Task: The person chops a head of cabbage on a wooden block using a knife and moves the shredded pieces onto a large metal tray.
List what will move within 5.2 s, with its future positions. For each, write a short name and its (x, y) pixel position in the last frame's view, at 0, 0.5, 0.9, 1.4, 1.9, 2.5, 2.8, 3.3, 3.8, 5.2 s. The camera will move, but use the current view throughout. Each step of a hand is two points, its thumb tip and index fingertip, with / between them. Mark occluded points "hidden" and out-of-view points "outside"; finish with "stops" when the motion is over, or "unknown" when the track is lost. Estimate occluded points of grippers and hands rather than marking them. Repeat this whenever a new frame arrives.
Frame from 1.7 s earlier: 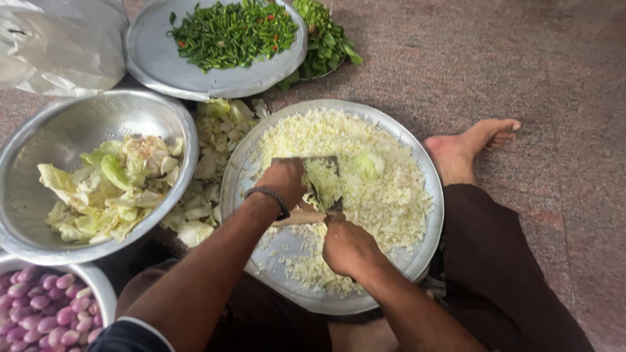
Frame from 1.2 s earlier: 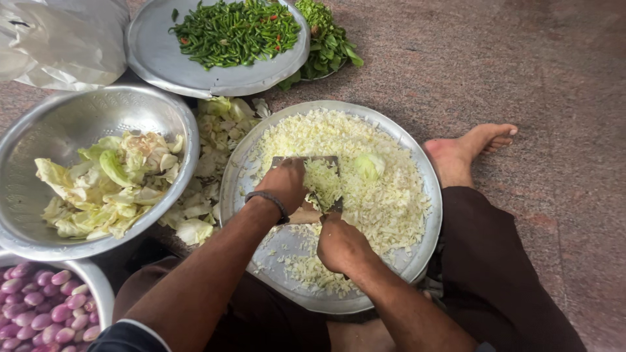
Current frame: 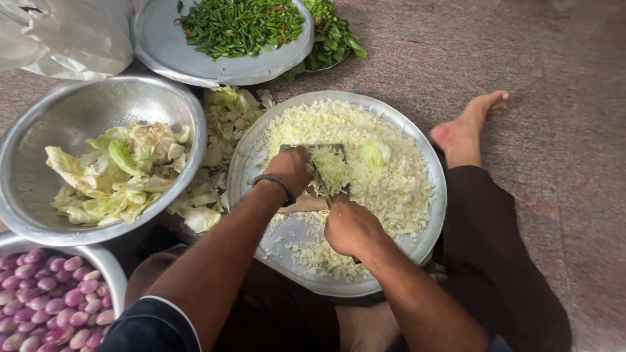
right hand: (336, 219)/(343, 211) (339, 225)/(345, 208) (338, 220)/(342, 206) (339, 227)/(352, 218) (342, 221)/(350, 211) (332, 223)/(338, 227) (335, 220)/(337, 220) (344, 227)/(353, 219) (339, 220)/(343, 212) (342, 220)/(356, 219)

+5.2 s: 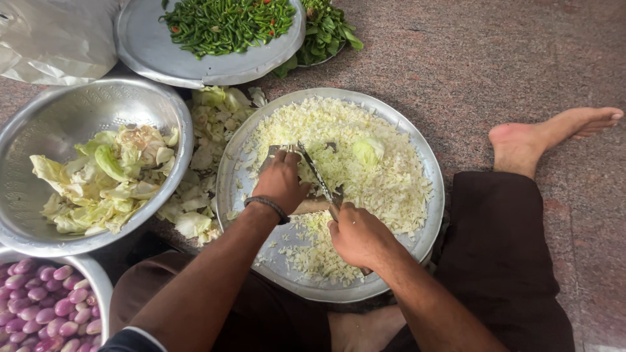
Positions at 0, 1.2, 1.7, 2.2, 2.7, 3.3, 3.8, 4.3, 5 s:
knife with wooden handle: (322, 186) (320, 187) (337, 179) (320, 192) (314, 196) (332, 180) (316, 195) (316, 197) (369, 172)
bunch of sliced cabbage: (319, 171) (321, 171) (316, 170) (320, 166) (316, 168) (315, 171) (319, 171) (320, 169) (336, 170)
left hand: (306, 186)/(295, 160) (296, 178)/(299, 173) (310, 182)/(296, 153) (300, 174)/(300, 171) (287, 178)/(290, 170) (311, 178)/(302, 173) (295, 173)/(296, 176) (294, 175)/(291, 177) (338, 183)/(339, 143)
right hand: (333, 224)/(348, 221) (327, 216)/(336, 223) (343, 220)/(355, 220) (334, 234)/(343, 227) (329, 233)/(341, 224) (341, 219)/(355, 219) (332, 229)/(341, 221) (327, 234)/(340, 232) (366, 216)/(376, 217)

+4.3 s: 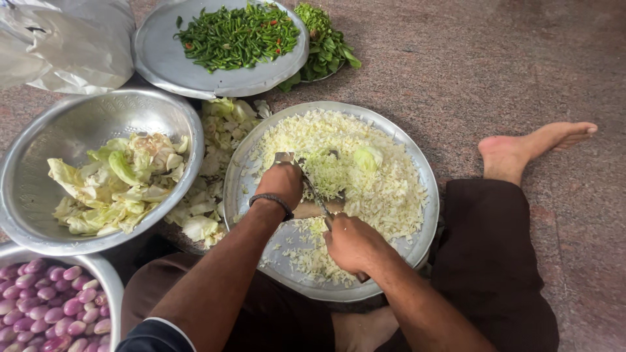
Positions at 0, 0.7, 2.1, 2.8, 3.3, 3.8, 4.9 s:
knife with wooden handle: (318, 201) (367, 177) (319, 204) (339, 181) (337, 182) (318, 195) (308, 201)
bunch of sliced cabbage: (321, 176) (337, 176) (323, 176) (314, 181) (316, 180) stops
left hand: (296, 181)/(293, 183) (338, 188)/(339, 151) (315, 169)/(298, 146) (292, 154)/(290, 141) (302, 177)/(300, 155) (297, 175)/(300, 171) (289, 180)/(288, 182)
right hand: (328, 236)/(340, 235) (365, 218)/(375, 219) (325, 226)/(330, 219) (346, 219)/(359, 225) (345, 224)/(356, 224) (336, 231)/(346, 217) (325, 237)/(332, 232)

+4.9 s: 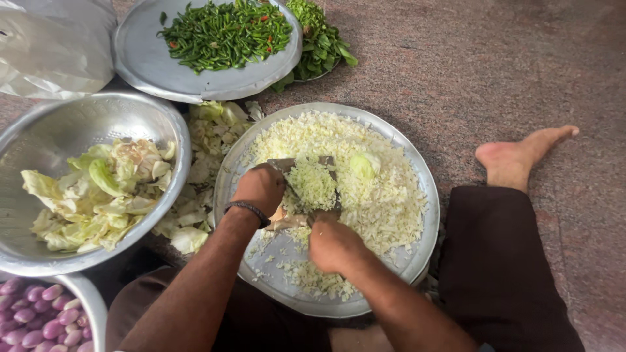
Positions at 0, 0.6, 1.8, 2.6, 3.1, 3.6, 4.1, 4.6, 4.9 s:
knife with wooden handle: (300, 203) (309, 236) (356, 172) (355, 183) (332, 212) (334, 211) (331, 215) (318, 214) (312, 202)
bunch of sliced cabbage: (311, 185) (350, 193) hidden hidden hidden hidden hidden hidden hidden
pale green cabbage chunk: (364, 166) (373, 157) (280, 166) (287, 178) (289, 183) (293, 182) (298, 184) stops
small cabbage leaf piece: hidden hidden hidden hidden (275, 230) (272, 249) stops
left hand: (280, 181)/(279, 183) (374, 169)/(376, 135) (291, 182)/(268, 156) (295, 195)/(277, 166) (271, 178)/(269, 174) (293, 194)/(293, 167) (294, 196)/(292, 169) (292, 189)/(290, 173) (293, 187)/(287, 173)
right hand: (318, 241)/(326, 235) (314, 246)/(326, 243) (356, 208)/(362, 216) (359, 221)/(365, 218) (344, 249)/(341, 258) (343, 249)/(342, 253) (336, 252)/(345, 248) (324, 243)/(336, 234) (322, 243)/(335, 235)

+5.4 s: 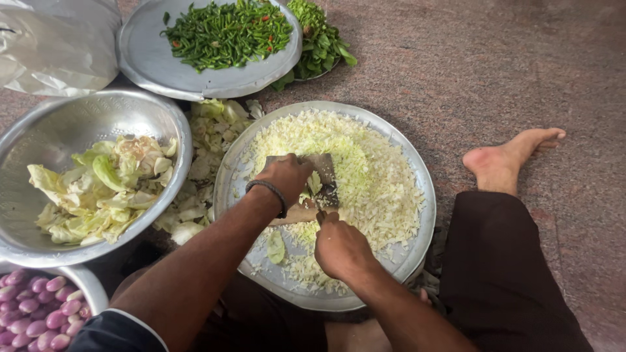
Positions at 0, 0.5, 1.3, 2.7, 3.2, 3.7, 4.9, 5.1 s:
knife with wooden handle: (315, 202) (312, 205) (309, 205) (340, 199) (341, 196) (335, 199) stops
pale green cabbage chunk: (310, 182) (311, 179) (310, 179) (323, 180) stops
left hand: (297, 181)/(308, 168) (299, 174)/(304, 164) (289, 183)/(297, 166) (312, 181)/(310, 172) (311, 183)/(309, 170) (312, 183)/(309, 168) (311, 183)/(307, 169) (312, 189)/(306, 175)
right hand: (326, 235)/(335, 227) (327, 239)/(333, 230) (324, 240)/(330, 232) (351, 236)/(356, 231) (351, 232)/(354, 224) (347, 232)/(349, 222) stops

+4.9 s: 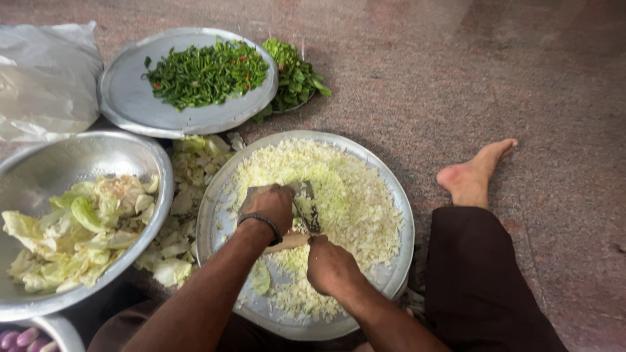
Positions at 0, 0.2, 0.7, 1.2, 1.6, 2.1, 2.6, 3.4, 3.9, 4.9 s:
knife with wooden handle: (306, 225) (310, 223) (302, 220) (297, 223) (297, 221) (298, 222) (295, 219) (294, 227) (293, 231) (298, 233)
left hand: (289, 210)/(284, 197) (289, 216)/(283, 202) (280, 210)/(278, 200) (284, 214)/(277, 198) (281, 214)/(274, 207) (287, 222)/(272, 199) (283, 216)/(273, 204) (278, 217)/(272, 205) (279, 214)/(275, 202) (278, 215)/(276, 214)
right hand: (320, 258)/(323, 245) (321, 257)/(325, 246) (321, 255)/(324, 243) (316, 257)/(320, 244) (316, 259)/(320, 247) (316, 256)/(322, 247) (314, 262)/(316, 246) (313, 268)/(320, 254) (309, 268)/(316, 256) (312, 269)/(320, 260)

